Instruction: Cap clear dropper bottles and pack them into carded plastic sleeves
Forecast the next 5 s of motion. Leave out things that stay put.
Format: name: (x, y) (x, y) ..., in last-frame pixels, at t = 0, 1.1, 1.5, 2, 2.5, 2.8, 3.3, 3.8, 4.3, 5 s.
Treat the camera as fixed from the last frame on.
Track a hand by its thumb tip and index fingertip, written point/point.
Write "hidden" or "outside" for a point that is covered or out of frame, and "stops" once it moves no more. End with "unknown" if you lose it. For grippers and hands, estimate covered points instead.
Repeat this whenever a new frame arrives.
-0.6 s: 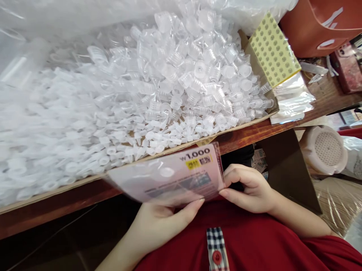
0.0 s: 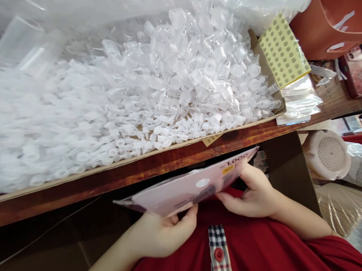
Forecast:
carded plastic sleeve of dropper bottles: (189, 187) (204, 161) (199, 161) (202, 173) (207, 201) (224, 219) (228, 223) (193, 196) (190, 167) (218, 228)
left hand: (195, 205)/(212, 202) (199, 205)/(202, 173) (196, 197)/(198, 171) (209, 207)/(211, 199) (203, 208)/(215, 186) (210, 214)/(220, 188) (207, 219)/(221, 194) (202, 208)/(207, 194) (212, 205)/(196, 194) (206, 213)/(218, 196)
right hand: (217, 192)/(219, 185) (228, 186)/(234, 182) (241, 168)/(229, 181) (220, 200)/(224, 179) (234, 194)/(231, 187) (239, 195)/(231, 191) (241, 193)/(231, 191) (242, 188)/(234, 190) (244, 182)/(241, 177) (244, 201)/(238, 198)

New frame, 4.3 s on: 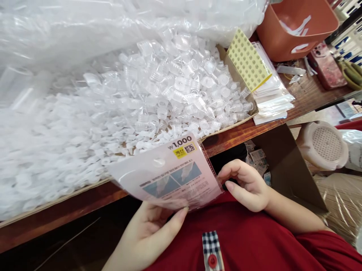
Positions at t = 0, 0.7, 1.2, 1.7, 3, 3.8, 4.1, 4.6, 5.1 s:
carded plastic sleeve of dropper bottles: (171, 176) (198, 232) (210, 248) (207, 252) (170, 188) (160, 196) (157, 198) (161, 200) (147, 198)
left hand: (191, 211)/(180, 201) (188, 218)/(196, 201) (175, 252)/(188, 214) outside/(185, 219) (175, 193)/(182, 173) (181, 217)/(175, 200) (181, 214)/(176, 204) (185, 202)/(192, 185) (181, 196)/(181, 186)
right hand: (226, 184)/(220, 180) (225, 203)/(218, 200) (228, 210)/(225, 215) (228, 213)/(222, 212) (211, 189)/(212, 194) (205, 200)/(208, 203) (204, 197)/(205, 202) (214, 191)/(210, 200) (217, 217)/(211, 222)

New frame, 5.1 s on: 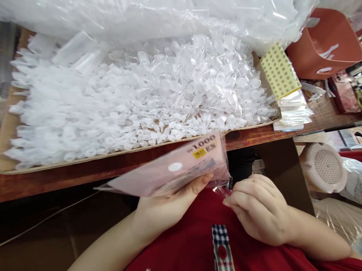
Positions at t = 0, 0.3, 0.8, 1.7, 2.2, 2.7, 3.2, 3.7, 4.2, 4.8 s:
carded plastic sleeve of dropper bottles: (175, 170) (188, 154) (188, 162) (185, 155) (198, 153) (204, 155) (206, 155) (209, 161) (180, 159) (197, 162)
left hand: (209, 173)/(208, 166) (212, 165)/(211, 158) (217, 175)/(219, 166) (209, 163)/(206, 157) (213, 174)/(211, 154) (214, 169)/(220, 154) (209, 163)/(217, 153) (213, 167)/(220, 156) (174, 153)/(181, 135) (191, 153)/(202, 144)
right hand: (235, 201)/(229, 205) (233, 192)/(231, 195) (229, 180)/(225, 182) (230, 208)/(220, 210) (237, 196)/(231, 201) (222, 185)/(218, 186) (227, 197)/(218, 199) (225, 205)/(222, 222) unknown

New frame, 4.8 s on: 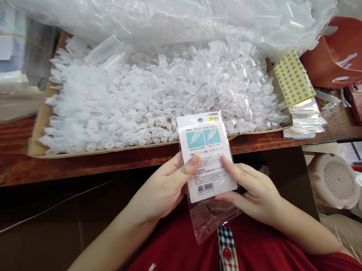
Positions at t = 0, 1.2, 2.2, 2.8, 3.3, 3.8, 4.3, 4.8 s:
carded plastic sleeve of dropper bottles: (208, 162) (212, 155) (212, 152) (207, 149) (208, 146) (209, 144) (210, 142) (211, 139)
left hand: (203, 152)/(212, 145) (197, 183)/(208, 172) (196, 181)/(209, 167) (196, 177)/(207, 162) (201, 175)/(208, 164) (201, 175)/(209, 164) (202, 174)/(215, 163) (201, 177)/(214, 172)
right hand: (222, 194)/(221, 155) (222, 186)/(226, 152) (219, 183)/(228, 142) (228, 179)/(234, 145) (231, 177)/(242, 141) (230, 197)/(232, 182) (211, 200)/(205, 200) (203, 174)/(205, 183)

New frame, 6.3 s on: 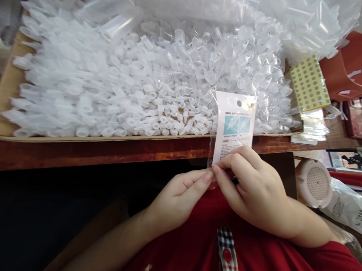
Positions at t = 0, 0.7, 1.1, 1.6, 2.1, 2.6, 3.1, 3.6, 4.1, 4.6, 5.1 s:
carded plastic sleeve of dropper bottles: (232, 134) (234, 134) (232, 136) (232, 136) (231, 138) (230, 137) (224, 138) (221, 139) (216, 138) (218, 143) (213, 147)
left hand: (214, 173)/(232, 178) (215, 175)/(232, 176) (216, 173)/(228, 184) (218, 176)/(225, 190) (210, 171)/(223, 179) (229, 180)/(232, 173) (228, 175)/(230, 167) (231, 185)/(232, 171) (221, 175)/(224, 177) (223, 175)/(222, 182) (232, 181)/(229, 169)
right hand: (219, 168)/(220, 177) (218, 167)/(221, 177) (219, 166)/(223, 175) (218, 165)/(221, 173) (217, 163)/(220, 171) (222, 169)/(221, 171) (259, 181)/(266, 171) (254, 175)/(257, 179) (251, 171)/(252, 175) (250, 172)/(252, 178) (251, 176)/(250, 175)

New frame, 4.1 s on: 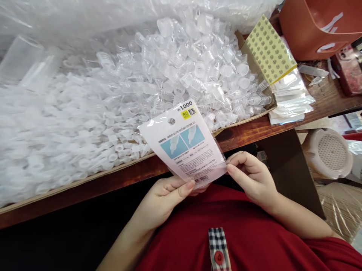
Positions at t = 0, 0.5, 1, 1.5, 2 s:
carded plastic sleeve of dropper bottles: (184, 147) (186, 151) (179, 158) (186, 168) (193, 167)
left hand: (197, 183)/(204, 183) (199, 183)/(203, 188) (209, 186)/(207, 173) (213, 200)/(211, 191) (215, 198)/(225, 192)
right hand: (228, 168)/(231, 173) (228, 170)/(233, 175) (227, 175)/(231, 172) (228, 188)/(231, 189) (223, 197)/(224, 163)

